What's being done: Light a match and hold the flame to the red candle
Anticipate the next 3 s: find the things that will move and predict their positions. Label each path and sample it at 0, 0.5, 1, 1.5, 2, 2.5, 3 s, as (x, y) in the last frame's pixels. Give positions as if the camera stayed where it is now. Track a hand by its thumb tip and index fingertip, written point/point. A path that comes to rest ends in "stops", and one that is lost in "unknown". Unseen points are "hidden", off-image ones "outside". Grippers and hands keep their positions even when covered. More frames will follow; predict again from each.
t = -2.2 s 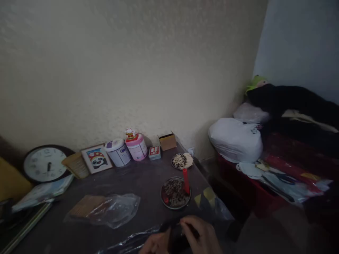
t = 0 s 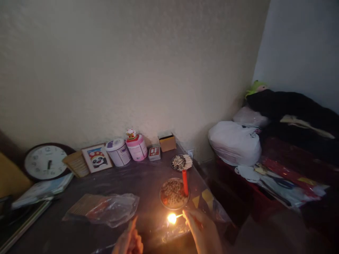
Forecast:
wooden match: (179, 216) (184, 212) (183, 213) (183, 215) (175, 206) (173, 195) (170, 194)
small matchbox: hidden hidden hidden (124, 222) (118, 220) stops
right hand: (186, 212)/(182, 218) (189, 209)/(185, 214) (188, 209)/(187, 216) (188, 208)/(188, 218) (179, 202)/(177, 208) (177, 193)/(175, 195) (174, 191)/(174, 194)

